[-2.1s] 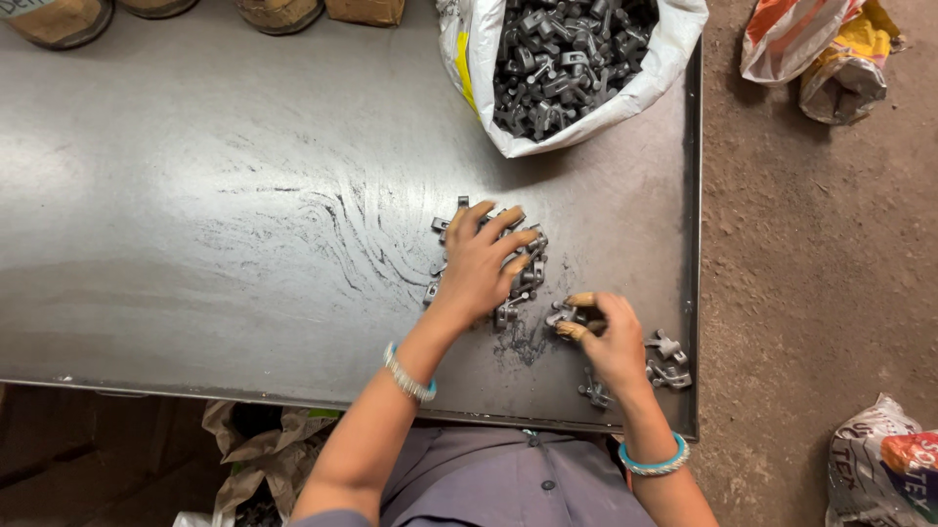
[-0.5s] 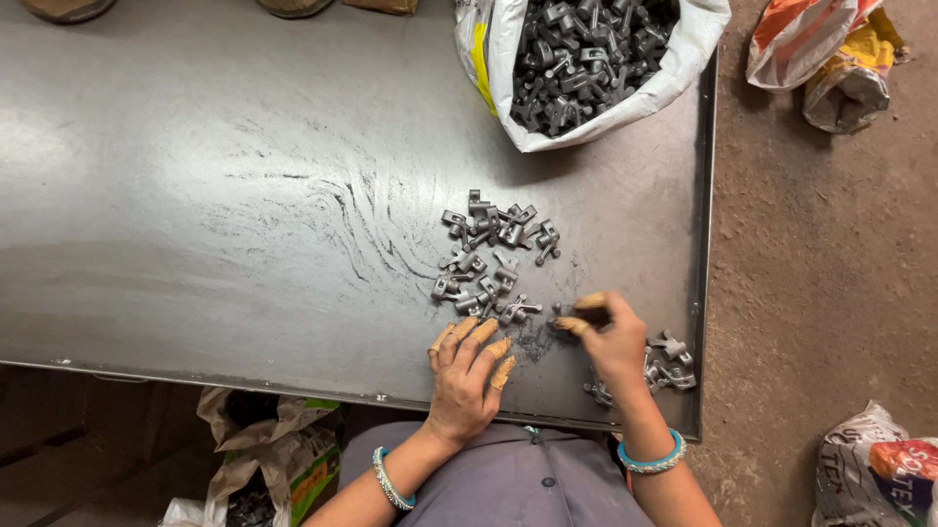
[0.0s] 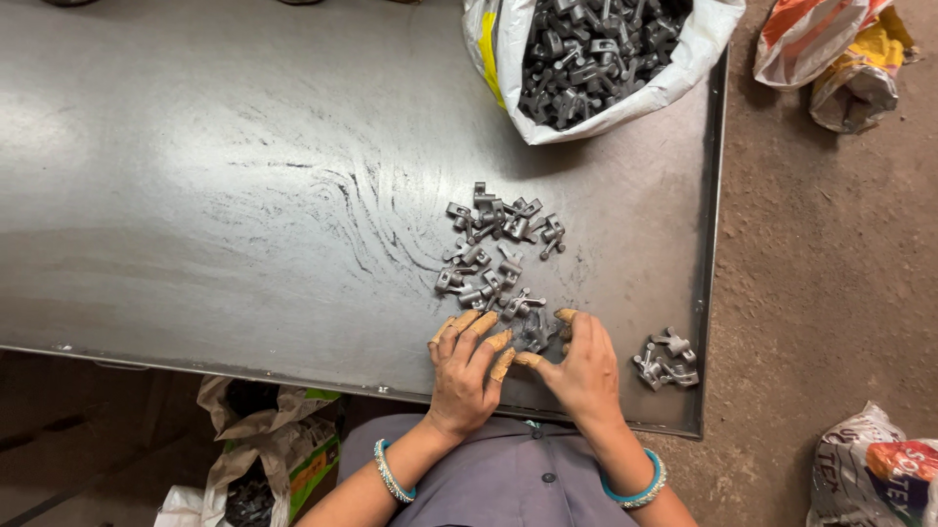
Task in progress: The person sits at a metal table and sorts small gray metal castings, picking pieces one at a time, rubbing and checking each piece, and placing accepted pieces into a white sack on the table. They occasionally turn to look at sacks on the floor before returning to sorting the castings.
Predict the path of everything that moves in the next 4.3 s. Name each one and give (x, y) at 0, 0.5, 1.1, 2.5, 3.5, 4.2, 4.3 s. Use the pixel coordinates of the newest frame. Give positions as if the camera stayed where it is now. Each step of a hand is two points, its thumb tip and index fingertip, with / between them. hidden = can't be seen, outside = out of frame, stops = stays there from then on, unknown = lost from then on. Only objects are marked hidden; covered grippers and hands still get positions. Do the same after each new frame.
gray metal casting: (538, 334) (555, 324) hidden hidden hidden hidden hidden
gray metal casting: (553, 237) (553, 237) (556, 251) (152, 449) hidden hidden hidden
gray metal casting: (522, 305) (522, 305) (522, 305) (542, 293) (555, 317) hidden hidden
gray metal casting: hidden hidden hidden hidden hidden (516, 284) (533, 296)
left hand: (504, 360)/(505, 335) (503, 361)/(502, 338) (503, 357)/(501, 334) (105, 445)/(114, 453) (382, 275)/(355, 242) (471, 332)/(463, 250) (471, 331)/(464, 251)
right hand: (522, 354)/(562, 315) (562, 329)/(562, 306) (544, 256)/(553, 233) (534, 306)/(547, 283) (572, 299)/(550, 295) (508, 298)/(510, 273) (530, 312)/(530, 294)

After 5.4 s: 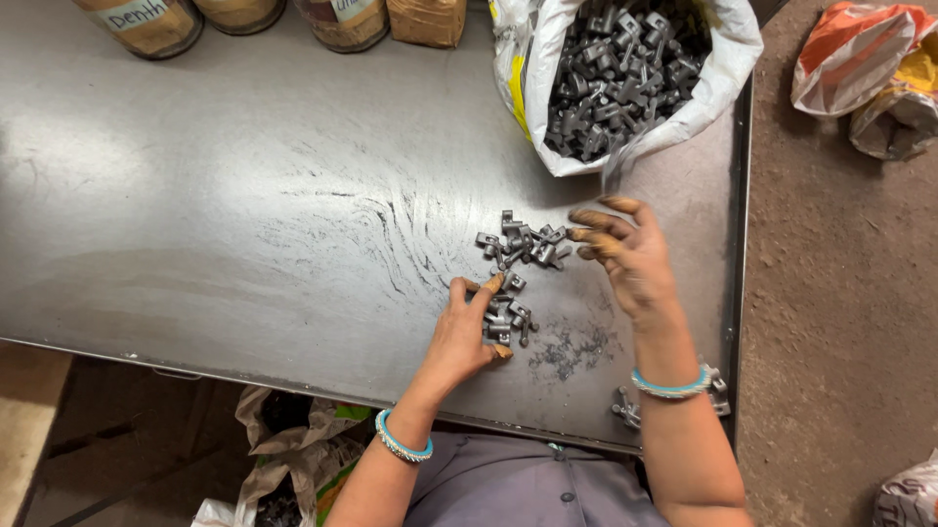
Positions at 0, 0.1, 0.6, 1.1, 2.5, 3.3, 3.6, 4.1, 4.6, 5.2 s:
gray metal casting: (547, 253) (556, 247) (577, 294) (573, 318) hidden hidden hidden hidden hidden hidden
gray metal casting: hidden hidden hidden hidden (587, 329) (575, 347) (573, 348) (554, 344) (549, 340) (333, 326)
left hand: (503, 352)/(497, 280) (504, 351)/(497, 278) (530, 355)/(509, 284) (550, 329)/(551, 307) (511, 319)/(513, 299) (523, 333)/(530, 312) (538, 345)/(544, 322) (527, 328)/(532, 324) (528, 327)/(533, 322) (323, 328)/(314, 318)
right hand: (583, 238)/(594, 211) (545, 252)/(554, 222) (582, 301)/(593, 279) (591, 312)/(587, 292) (570, 331)/(582, 315) (570, 362)/(606, 329) (572, 365)/(606, 331) (566, 364)/(596, 324) (562, 356)/(581, 323) (527, 348)/(555, 313)

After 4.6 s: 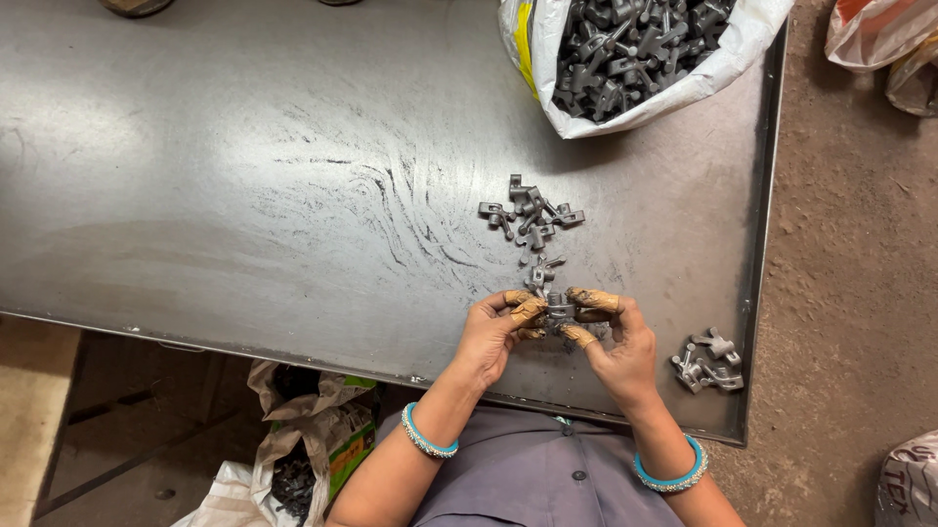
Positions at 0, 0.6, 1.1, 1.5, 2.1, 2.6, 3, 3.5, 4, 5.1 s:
gray metal casting: (555, 312) (335, 299) (146, 403) hidden hidden hidden hidden hidden hidden hidden
gray metal casting: (539, 272) (539, 272) (539, 272) (539, 272) (539, 272) (539, 272) (561, 289) (596, 316) (609, 281) hidden
gray metal casting: hidden hidden hidden hidden hidden hidden hidden (557, 298) (557, 298) (573, 319)
left hand: (535, 299)/(539, 294) (325, 301)/(317, 291) (107, 407)/(120, 402) (156, 379)/(160, 382) (237, 272)/(229, 268) (507, 255)/(521, 177) (504, 245)/(546, 200) (509, 281)/(548, 242) (506, 281)/(546, 242) (520, 304)/(545, 258)
right hand: (569, 328)/(589, 295) (533, 320)/(562, 284) (561, 312)/(569, 287) (584, 305)/(576, 289) (589, 312)/(574, 302) (547, 262)/(574, 232) (541, 295)/(561, 269) (609, 308)/(611, 290) (598, 298)/(608, 273) (580, 325)/(574, 305)

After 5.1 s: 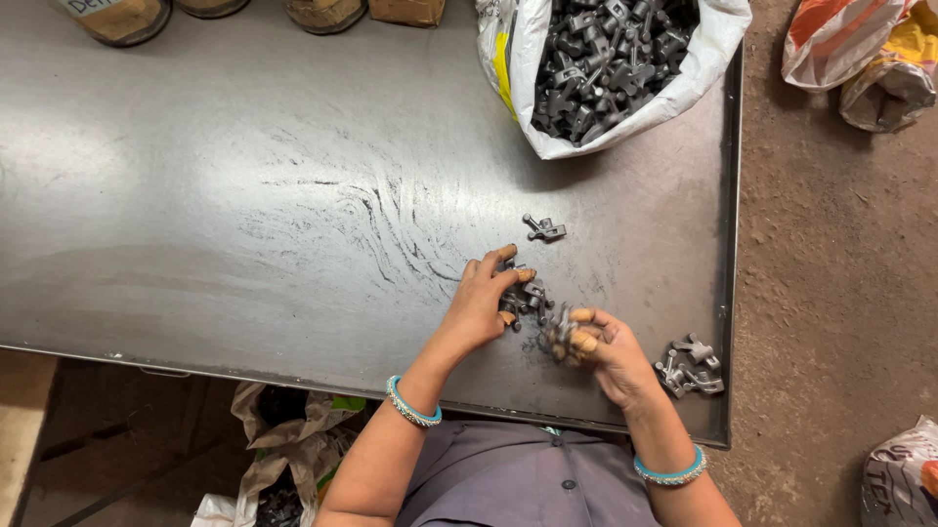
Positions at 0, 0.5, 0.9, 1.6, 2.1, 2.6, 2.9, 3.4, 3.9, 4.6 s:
gray metal casting: hidden (534, 298) (571, 304) (569, 316) (553, 315) hidden hidden hidden hidden hidden
gray metal casting: hidden hidden hidden (536, 278) (536, 278) (532, 281) (546, 291) (557, 310) (552, 309) (697, 38)
left hand: (507, 318)/(531, 271) (503, 315)/(523, 251) (518, 318)/(524, 255) (555, 318)/(554, 299) (540, 321)/(537, 303) (518, 311)/(496, 279) (513, 313)/(503, 281) (537, 318)/(537, 297) (536, 318)/(532, 305) (512, 305)/(505, 292)
right hand: (566, 336)/(561, 316) (534, 314)/(534, 271) (563, 318)/(569, 284) (592, 300)/(579, 300) (575, 312)/(571, 308) (523, 284)/(528, 263) (544, 295)/(552, 274) (582, 301)/(580, 286) (573, 301)/(566, 297) (541, 249)/(554, 218)

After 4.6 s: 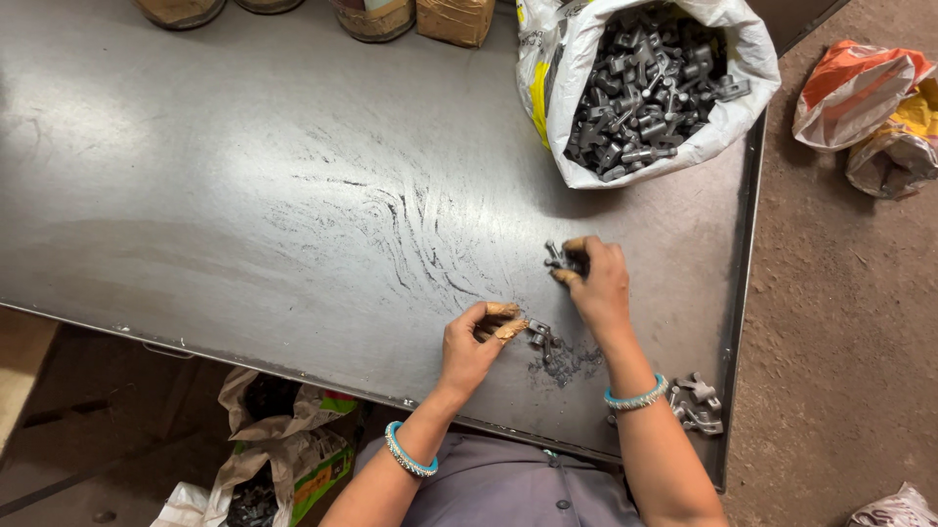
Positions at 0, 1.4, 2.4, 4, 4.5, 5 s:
gray metal casting: (539, 335) (480, 340) hidden hidden hidden hidden
gray metal casting: (563, 259) (548, 333) (564, 330) (526, 335) hidden hidden
left hand: (518, 324)/(512, 311) (471, 328)/(467, 320) (131, 373)/(120, 377) outside unknown
right hand: (552, 272)/(569, 243) (549, 342)/(557, 330) (561, 341)/(568, 313) (508, 337)/(516, 322) (451, 382)/(456, 349) (473, 352)/(479, 329)

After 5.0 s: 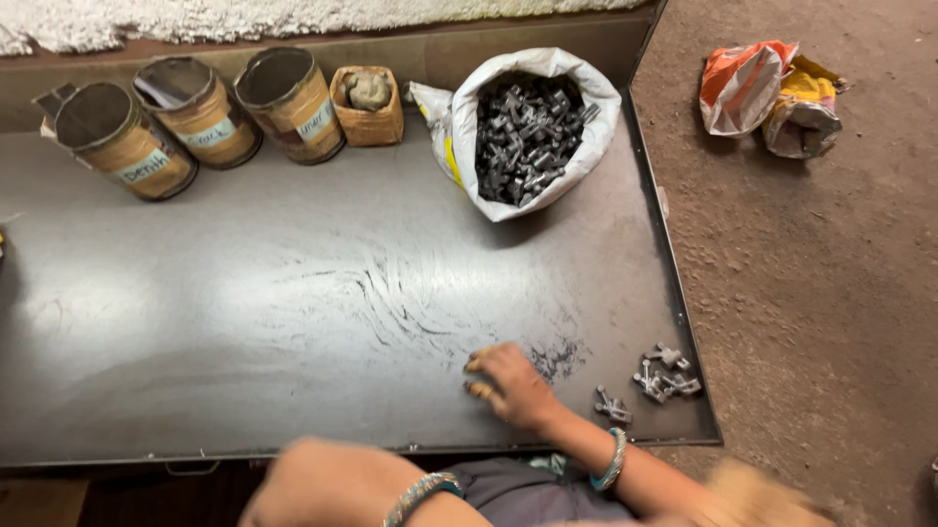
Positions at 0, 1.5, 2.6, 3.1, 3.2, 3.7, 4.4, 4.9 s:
gray metal casting: hidden (581, 349) outside hidden hidden hidden hidden hidden
gray metal casting: (611, 405) (611, 405) (611, 405) (615, 411) (630, 417) (674, 408) (522, 391) (190, 469)
right hand: (470, 389)/(469, 366) (573, 352)/(589, 329) (617, 442)/(633, 399) (624, 443)/(628, 427) (638, 447)/(643, 433) (661, 422)/(672, 406) (528, 423)/(538, 390) (626, 389)/(634, 368)

